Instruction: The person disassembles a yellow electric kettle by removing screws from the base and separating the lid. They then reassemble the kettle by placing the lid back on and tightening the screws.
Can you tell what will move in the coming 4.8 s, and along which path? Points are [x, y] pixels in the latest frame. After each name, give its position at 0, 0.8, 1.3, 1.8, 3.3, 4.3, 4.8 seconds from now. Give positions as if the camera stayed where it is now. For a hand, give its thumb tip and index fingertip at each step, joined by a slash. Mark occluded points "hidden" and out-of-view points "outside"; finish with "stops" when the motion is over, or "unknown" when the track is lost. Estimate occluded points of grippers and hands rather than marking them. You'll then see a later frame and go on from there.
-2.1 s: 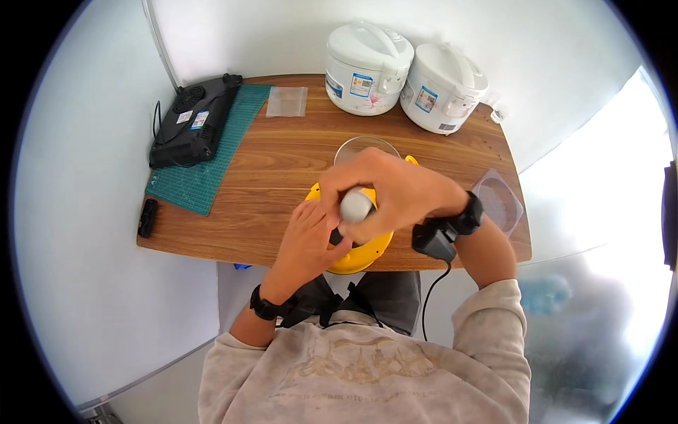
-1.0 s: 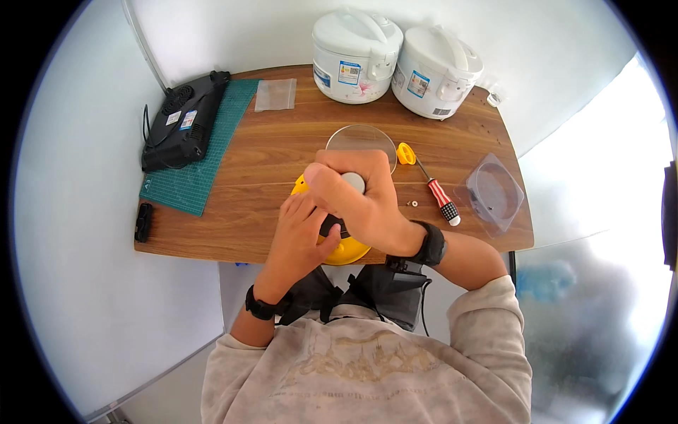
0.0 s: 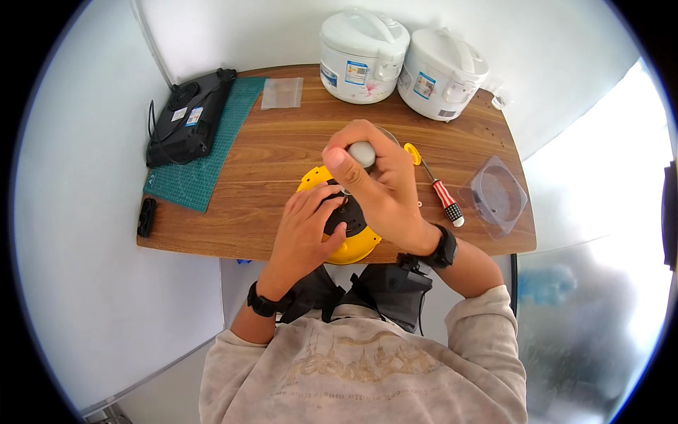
gray-handled flathead screwdriver: [359, 159] [367, 181] [355, 187] [370, 171] [344, 173] [358, 192] [368, 168]
right hand: [321, 163]/[331, 155] [345, 198]/[361, 162] [347, 194]/[354, 169] [362, 184]/[366, 153] [336, 181]/[335, 156] [342, 194]/[351, 176] [349, 169]/[369, 149]

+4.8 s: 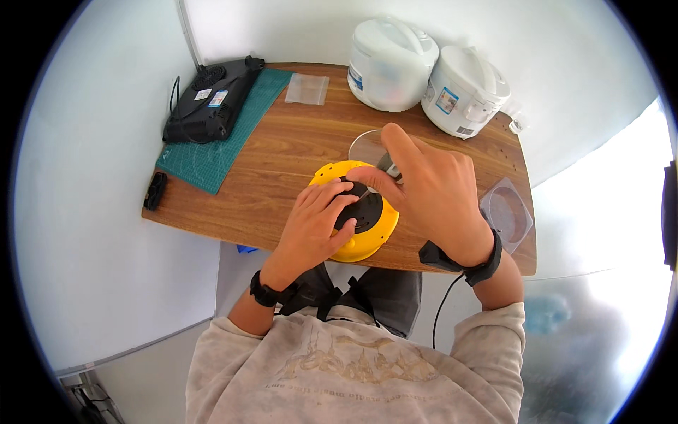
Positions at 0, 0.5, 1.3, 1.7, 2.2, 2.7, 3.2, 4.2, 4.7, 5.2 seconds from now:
gray-handled flathead screwdriver: [388, 170] [395, 166] [386, 171] [385, 168] [379, 169] [367, 173] [352, 188] [363, 166] stops
right hand: [369, 168]/[391, 152] [382, 172]/[401, 150] [351, 173]/[406, 169] [346, 166]/[399, 165] [343, 165]/[395, 164] [344, 168]/[371, 154] [342, 200]/[347, 173] [352, 174]/[360, 145] [358, 173]/[364, 139] [356, 172]/[370, 145]

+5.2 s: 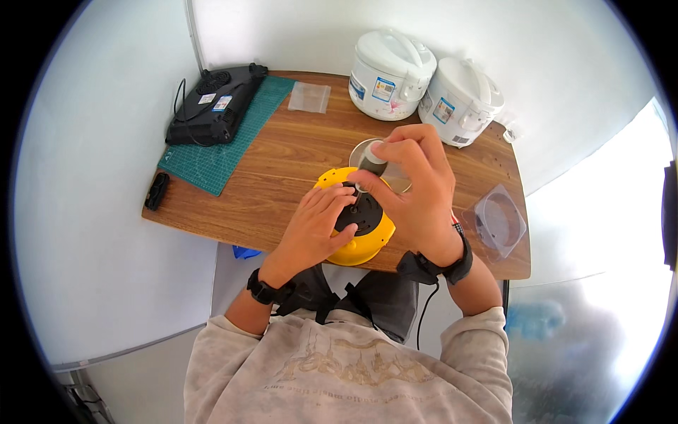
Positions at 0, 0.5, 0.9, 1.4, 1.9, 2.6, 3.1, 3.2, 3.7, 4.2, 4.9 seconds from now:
right hand: [362, 173]/[377, 148] [362, 177]/[373, 143] [374, 179]/[385, 150] [370, 180]/[383, 148] [365, 183]/[377, 148] [375, 173]/[387, 149] [368, 174]/[383, 136] [367, 176]/[381, 138] [378, 170]/[383, 138] stops

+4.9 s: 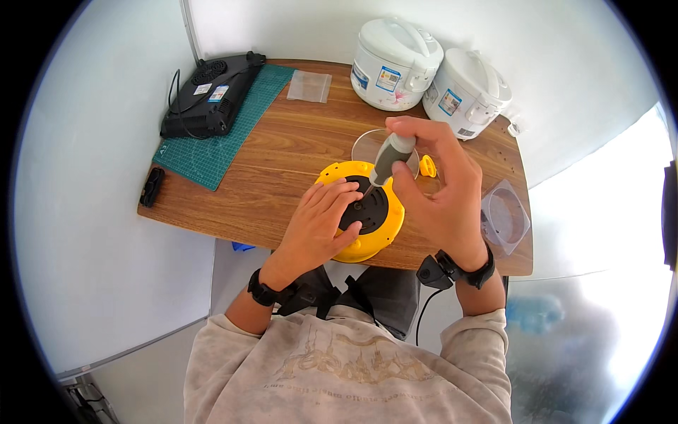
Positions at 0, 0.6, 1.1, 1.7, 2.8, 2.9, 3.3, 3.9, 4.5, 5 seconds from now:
gray-handled flathead screwdriver: [387, 163] [390, 167] [384, 164] [385, 167] [390, 168] [392, 170] [399, 170] [403, 166] [382, 172] [383, 172]
right hand: [391, 169]/[396, 132] [389, 173]/[400, 137] [381, 174]/[393, 138] [386, 178]/[384, 140] [385, 176]/[384, 142] [387, 176]/[385, 143] [396, 176]/[395, 144] [402, 171]/[403, 136] [370, 184]/[371, 142] [373, 184]/[373, 139]

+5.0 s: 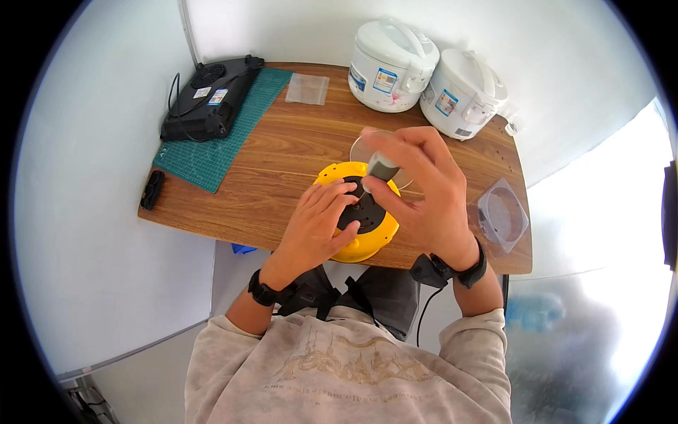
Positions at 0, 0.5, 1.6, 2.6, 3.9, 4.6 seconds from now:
gray-handled flathead screwdriver: [379, 171] [384, 169] [407, 176] [427, 189] [426, 203] [424, 200]
right hand: [370, 184]/[370, 139] [379, 180]/[377, 139] [400, 180]/[409, 146] [419, 184]/[449, 179] [433, 190]/[451, 197] [436, 187]/[445, 190]

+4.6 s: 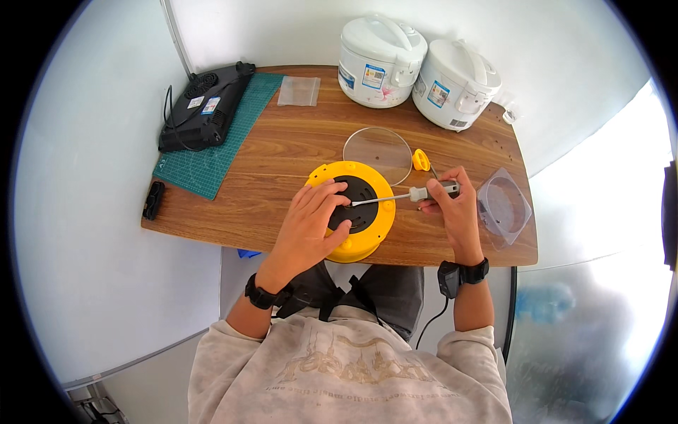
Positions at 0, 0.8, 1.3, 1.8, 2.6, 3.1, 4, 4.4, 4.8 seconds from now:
gray-handled flathead screwdriver: [418, 194] [431, 186] [417, 187] [415, 184] [405, 179] [371, 171] [375, 163] stops
right hand: [430, 180]/[439, 182] [439, 174]/[457, 175] [419, 180]/[440, 172] [418, 176]/[440, 166] [402, 178]/[420, 151] [359, 185]/[363, 150] [365, 173]/[375, 133] [357, 177]/[383, 136] [351, 178]/[376, 136]

